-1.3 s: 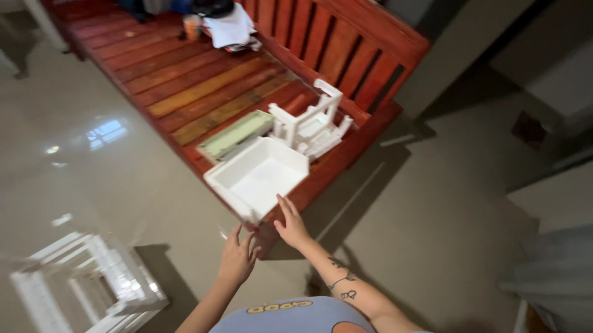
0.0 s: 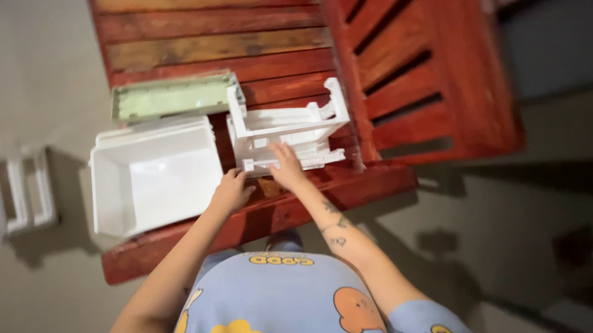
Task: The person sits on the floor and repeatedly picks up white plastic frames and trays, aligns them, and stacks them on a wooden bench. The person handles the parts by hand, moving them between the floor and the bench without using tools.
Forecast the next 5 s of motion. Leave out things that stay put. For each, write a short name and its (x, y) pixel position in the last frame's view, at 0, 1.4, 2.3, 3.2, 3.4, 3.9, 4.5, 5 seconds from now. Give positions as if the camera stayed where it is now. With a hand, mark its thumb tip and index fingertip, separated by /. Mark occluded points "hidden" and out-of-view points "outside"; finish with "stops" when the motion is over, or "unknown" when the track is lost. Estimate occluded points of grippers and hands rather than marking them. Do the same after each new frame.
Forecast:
white plastic frame with four legs: (285, 122) outside outside outside outside outside outside outside
left hand: (253, 189)/(247, 175) outside outside outside outside outside outside outside
right hand: (269, 167)/(268, 144) outside outside outside outside outside outside outside

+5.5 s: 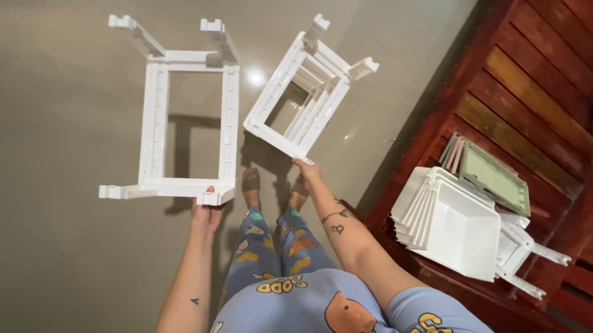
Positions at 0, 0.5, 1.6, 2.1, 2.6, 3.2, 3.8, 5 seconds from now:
white plastic frame with four legs: (190, 125) (200, 127) (224, 121) (272, 110) (271, 103) (279, 100) (281, 103) (275, 102)
white multi-tier plastic rack: (296, 100) (314, 106) (304, 111) (273, 112) stops
left hand: (211, 187)/(208, 179) (216, 188)/(216, 185) (229, 188)/(223, 180) (273, 180)/(267, 166) (279, 173)/(270, 164) (280, 168)/(270, 163) (281, 171)/(271, 165) (283, 170)/(279, 170)
right hand: (293, 159)/(299, 161) (343, 178)/(349, 181) (315, 177)/(326, 178) (308, 180)/(317, 165) (295, 190)/(293, 180) (294, 191)/(292, 180) (295, 192)/(295, 181) (299, 166)/(294, 170)

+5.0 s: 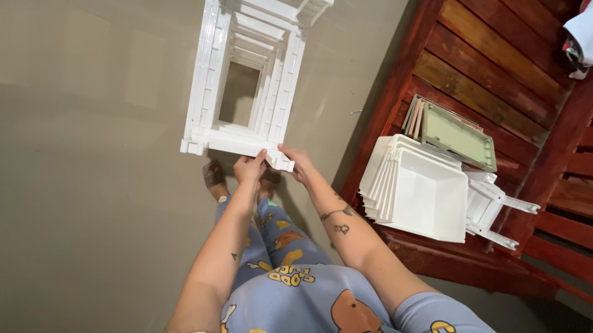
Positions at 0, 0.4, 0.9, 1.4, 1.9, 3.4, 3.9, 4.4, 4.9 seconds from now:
white plastic frame with four legs: (246, 79) (246, 79) (248, 88) (255, 84) (270, 73) (272, 86) (281, 80) (281, 105) (290, 108)
white multi-tier plastic rack: (246, 91) (246, 91) (245, 99) (254, 94) (266, 87) (273, 95) (276, 88) (276, 102) (279, 107)
left hand: (264, 151)/(259, 152) (263, 153)/(262, 158) (263, 158)/(264, 161) (273, 158)/(272, 163) (223, 165)/(219, 139) (303, 181)/(308, 181) (249, 122)/(242, 114) (214, 144)/(214, 143) (217, 133)/(218, 135)
right hand: (280, 145)/(275, 150) (278, 149)/(277, 151) (275, 152)/(278, 155) (285, 148)/(284, 149) (268, 145)/(271, 145) (320, 156)/(317, 156) (284, 163)/(283, 142) (296, 145)/(298, 138) (230, 134)/(239, 129)

